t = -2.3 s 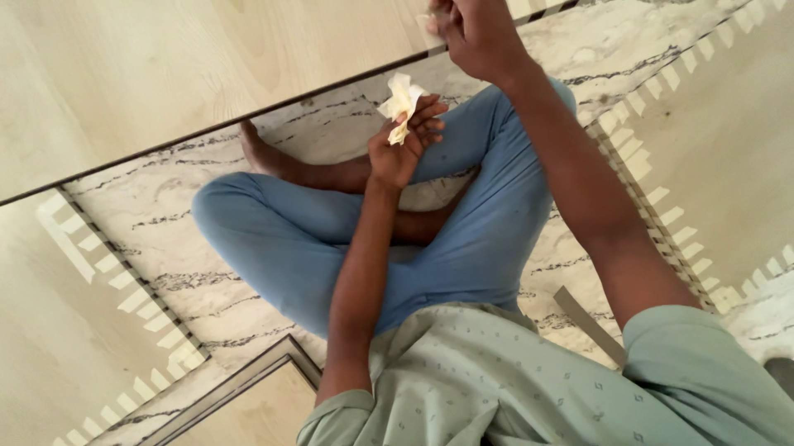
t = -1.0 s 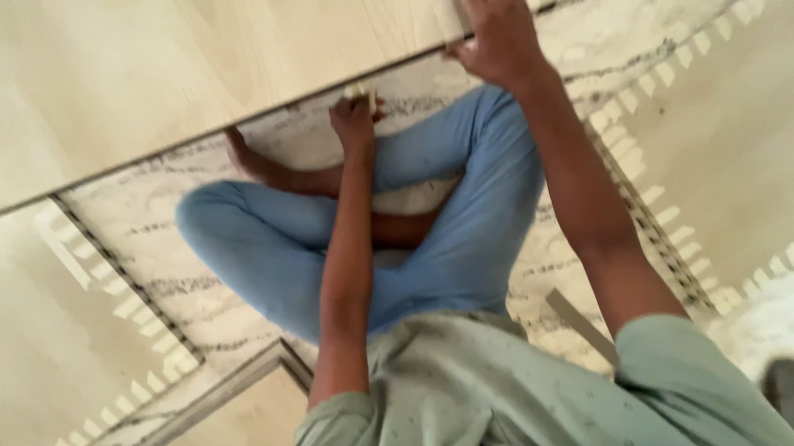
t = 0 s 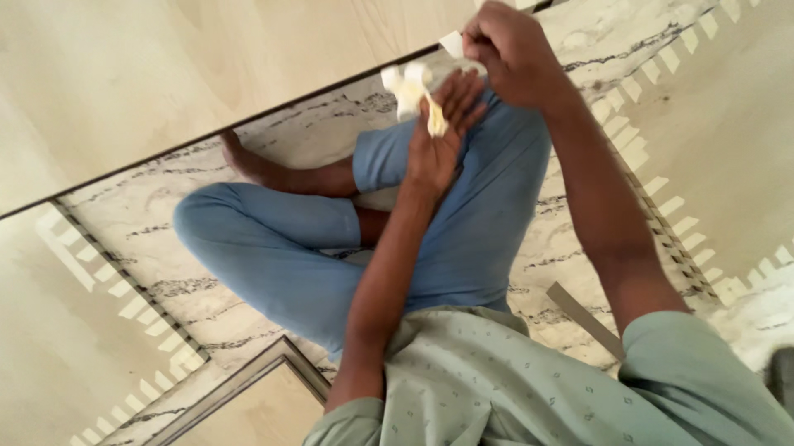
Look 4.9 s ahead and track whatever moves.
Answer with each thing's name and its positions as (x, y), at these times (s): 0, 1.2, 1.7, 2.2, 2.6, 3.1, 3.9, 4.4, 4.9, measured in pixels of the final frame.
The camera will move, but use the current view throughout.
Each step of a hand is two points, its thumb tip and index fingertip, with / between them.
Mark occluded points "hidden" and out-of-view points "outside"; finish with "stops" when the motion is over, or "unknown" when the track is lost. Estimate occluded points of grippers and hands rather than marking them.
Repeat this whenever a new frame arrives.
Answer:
crumpled wad of masking tape: (413, 94) (404, 94) (454, 58) (482, 78) (459, 92) (425, 111) (523, 77) (501, 91) (413, 122)
left hand: (422, 93)/(461, 67) (407, 89)/(417, 86) (459, 77)/(483, 67) (457, 82)/(457, 74) (390, 99)/(396, 95) (427, 121)/(438, 114) (512, 95)/(522, 91) (466, 103)/(479, 84) (412, 101)/(406, 92)
right hand: (477, 44)/(477, 45) (480, 45)/(494, 8) (501, 75)/(509, 80) (514, 113)/(515, 92) (497, 60)/outside (507, 45)/(531, 24) (497, 189)/(502, 181) (555, 163)/(567, 144) (575, 124)/(580, 110)

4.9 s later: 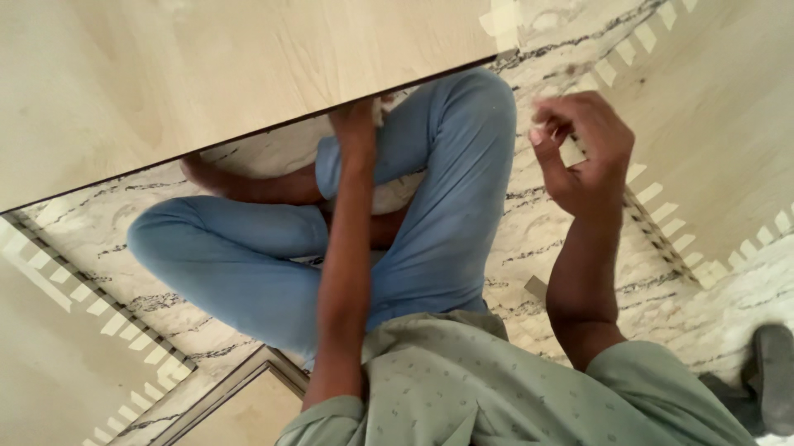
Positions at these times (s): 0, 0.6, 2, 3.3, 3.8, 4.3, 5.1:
long light wood-grain panel: (205, 62) (117, 68) outside outside stops
crumpled wad of masking tape: (377, 113) (174, 189) (115, 161) (385, 273) (407, 264) (414, 226) (362, 316)
left hand: (374, 91)/(367, 81) (182, 198)/(164, 162) (150, 187)/(146, 179) (374, 273)/(297, 203) (394, 304)/(332, 259) outside/(255, 426) (361, 380)/(330, 367)
right hand: (534, 120)/(538, 105) outside (427, 196)/(418, 217) (398, 301)/(355, 245) (408, 243)/(397, 247) (419, 238)/(408, 214) (409, 286)/(354, 258)

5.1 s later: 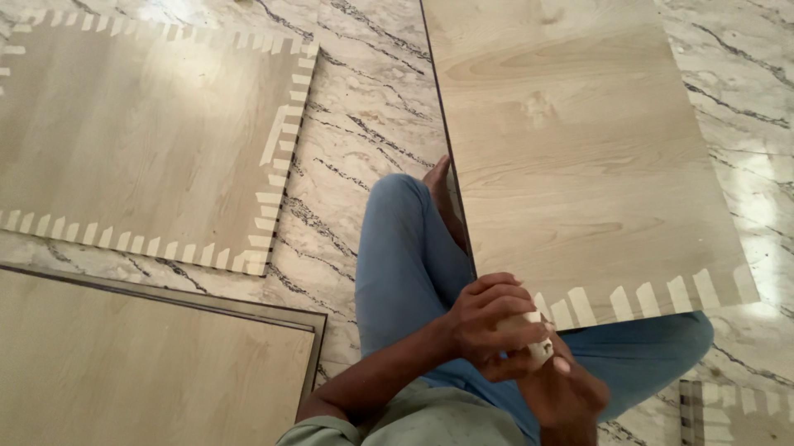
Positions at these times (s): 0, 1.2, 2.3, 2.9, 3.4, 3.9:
crumpled wad of masking tape: (537, 338) (513, 308) hidden (528, 330) hidden hidden
left hand: (542, 361)/(544, 330) (513, 341)/(534, 273) (524, 288)/(515, 229) (564, 325)/(580, 287) (631, 420)/(671, 391) (547, 303)/(538, 294)
right hand: (566, 357)/(521, 314) (581, 340)/(547, 299) (491, 274)/(536, 248) (500, 300)/(527, 269) (659, 369)/(645, 301) (591, 330)/(588, 287)

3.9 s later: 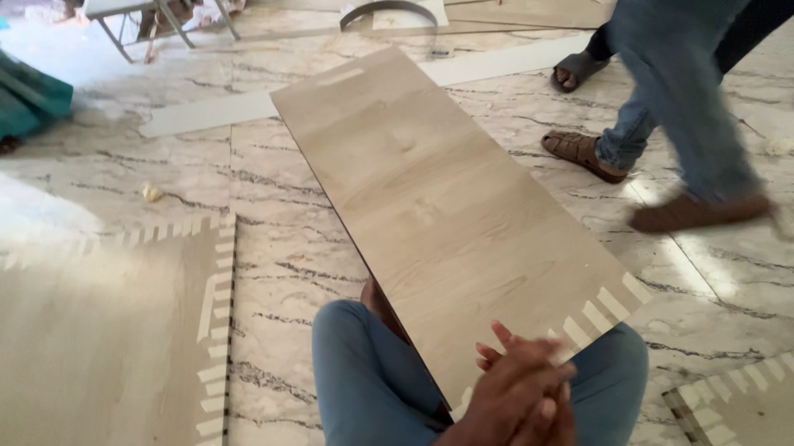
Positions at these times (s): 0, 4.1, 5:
long light wood-grain panel: (432, 201) (443, 193) (445, 172)
left hand: (490, 358)/(475, 352) (352, 311)/(360, 322) (357, 322)/(367, 320)
right hand: (530, 366)/(516, 329) (594, 315)/(601, 328) (589, 300)/(604, 318)

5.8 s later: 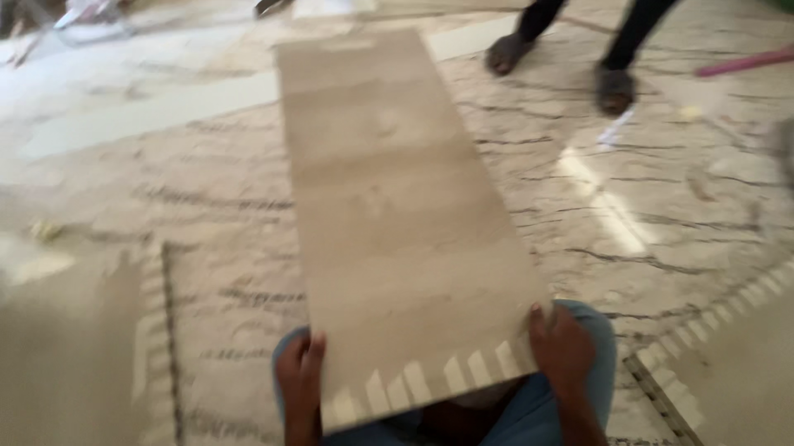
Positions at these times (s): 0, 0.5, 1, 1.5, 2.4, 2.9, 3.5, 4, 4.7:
long light wood-grain panel: (391, 186) (413, 174) (413, 181) (423, 189) (406, 327) stops
crumpled wad of masking tape: hidden hidden hidden hidden outside (314, 440) (298, 429) (316, 427) (295, 422)
left hand: (322, 331)/(322, 342) (326, 294)/(333, 299) (330, 301)/(334, 307) (335, 319)/(340, 327) (341, 426)/(355, 403) (322, 420)/(325, 400) (306, 408)/(311, 392) (329, 400)/(328, 387) (322, 401)/(303, 376)
right hand: (540, 309)/(557, 318) (539, 306)/(561, 318) (535, 306)/(556, 319) (550, 326)/(570, 338) (350, 373)/(346, 365) (359, 399)/(360, 377) (353, 404)/(358, 388) (348, 373)/(354, 377) (349, 388)/(354, 393)

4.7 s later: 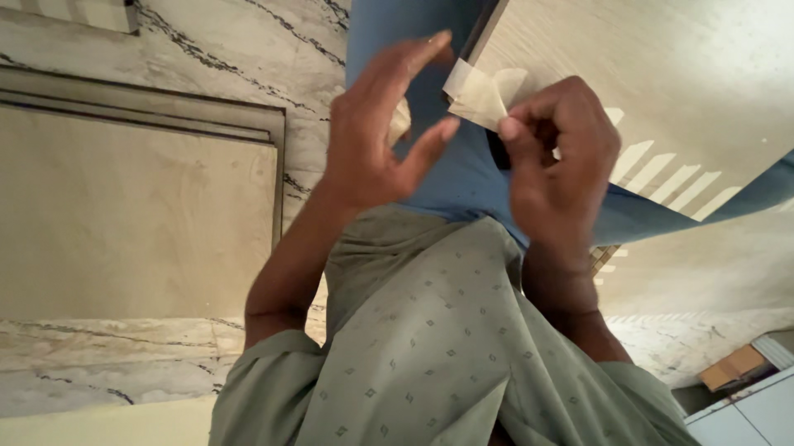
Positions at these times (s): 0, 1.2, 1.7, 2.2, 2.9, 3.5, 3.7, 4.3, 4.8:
crumpled wad of masking tape: (398, 121) (331, 68) (434, 135) (359, 179) (384, 169) (388, 181) (346, 143) (351, 140) (357, 136)
left hand: (465, 117)/(453, 43) (356, 30)/(354, 31) (428, 130)/(444, 122) (371, 180)/(365, 84) (385, 169)/(427, 153) (399, 170)/(401, 155) (357, 123)/(367, 80) (305, 84)/(307, 53) (343, 141)/(373, 113)
right hand: (502, 111)/(514, 130) (617, 78)/(569, 102) (521, 84)/(546, 58) (441, 70)/(510, 27) (474, 44)/(498, 36) (430, 168)/(417, 149) (421, 185)/(399, 167) (501, 270)/(484, 223) (455, 131)/(538, 64)

